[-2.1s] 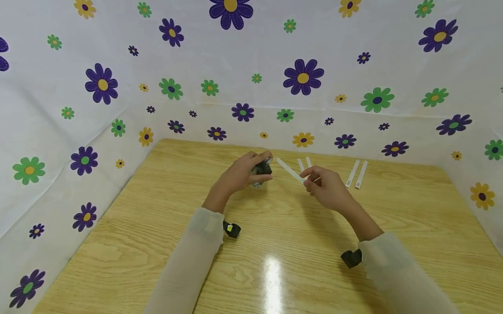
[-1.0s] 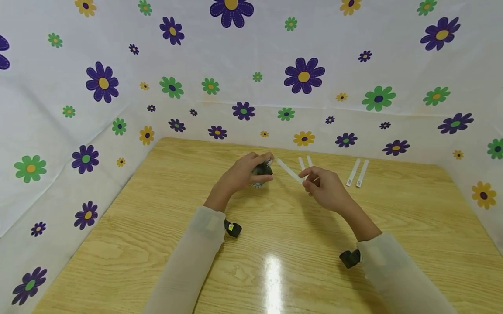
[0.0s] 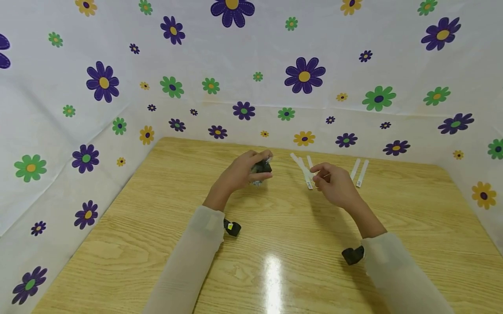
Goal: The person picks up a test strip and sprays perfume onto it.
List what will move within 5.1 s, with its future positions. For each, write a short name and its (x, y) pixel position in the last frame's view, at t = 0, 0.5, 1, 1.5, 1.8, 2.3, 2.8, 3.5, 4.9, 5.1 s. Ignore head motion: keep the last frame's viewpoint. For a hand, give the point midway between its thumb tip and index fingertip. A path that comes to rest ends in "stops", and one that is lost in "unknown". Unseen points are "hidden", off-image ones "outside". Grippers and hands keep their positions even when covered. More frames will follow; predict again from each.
white paper test strip: (303, 167) (324, 164) (326, 170) (323, 171) stops
white paper test strip: (362, 174) (362, 174) (362, 174) (362, 174) (362, 174) (362, 174) (362, 174) (363, 167) (348, 169) (339, 172)
right hand: (311, 174) (328, 167) (328, 171) (326, 174) (325, 176) (332, 176) (350, 174) (356, 176) (352, 178) (343, 182)

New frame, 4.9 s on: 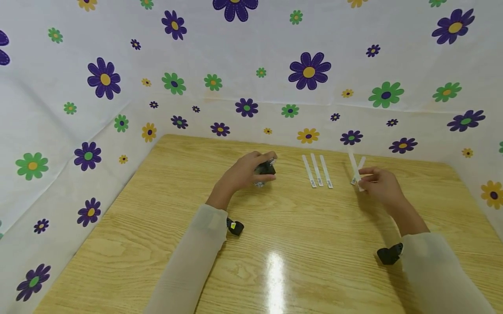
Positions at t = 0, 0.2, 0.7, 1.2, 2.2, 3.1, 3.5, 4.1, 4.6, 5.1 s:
white paper test strip: (355, 169) (345, 173) (321, 180) (305, 181) (294, 181) (294, 181) (296, 177) (299, 170) stops
right hand: (356, 177) (348, 181) (327, 187) (311, 188) (301, 188) (301, 188) (303, 185) (304, 176) stops

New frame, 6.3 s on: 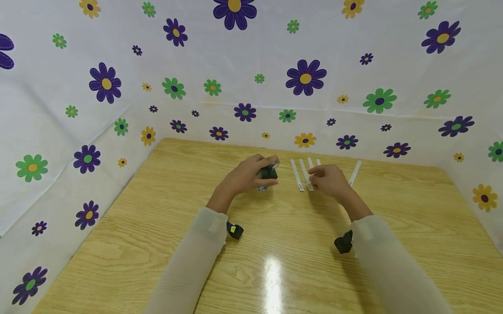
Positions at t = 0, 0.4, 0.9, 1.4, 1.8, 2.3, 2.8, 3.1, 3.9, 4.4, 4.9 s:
right hand: (309, 175) (323, 173) (340, 173) (346, 174) (348, 178) (357, 181) (358, 182) (359, 181) (358, 181) stops

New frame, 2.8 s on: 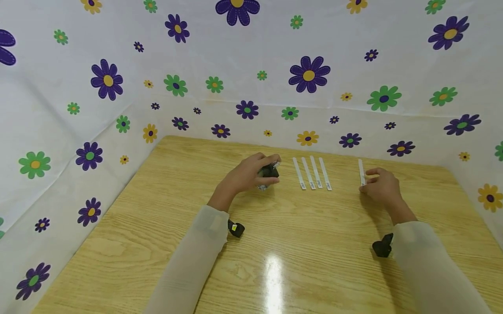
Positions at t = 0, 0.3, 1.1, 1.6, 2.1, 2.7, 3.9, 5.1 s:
white paper test strip: (362, 173) (360, 173) (354, 173) (354, 173) (355, 174) (347, 177) (314, 185) (303, 187)
right hand: (361, 181) (362, 180) (361, 180) (360, 180) (357, 181) (349, 184) (317, 191) (306, 192)

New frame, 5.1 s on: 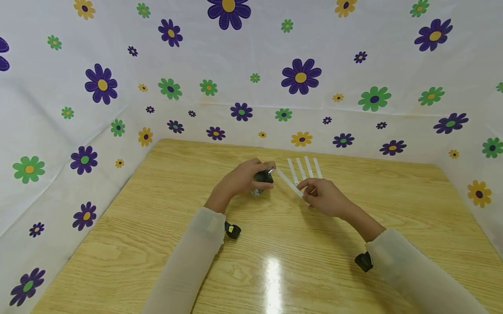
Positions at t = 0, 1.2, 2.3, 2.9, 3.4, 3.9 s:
dark perfume bottle: (263, 179) (264, 179) (257, 174) (253, 171) (252, 169) hidden
white paper test strip: (292, 186) (292, 187) (290, 178) (285, 175) (282, 174) hidden
left hand: (274, 175) (275, 176) (269, 171) (261, 167) (260, 166) unknown
right hand: (300, 192) (300, 194) (296, 186) (287, 174) (285, 178) unknown

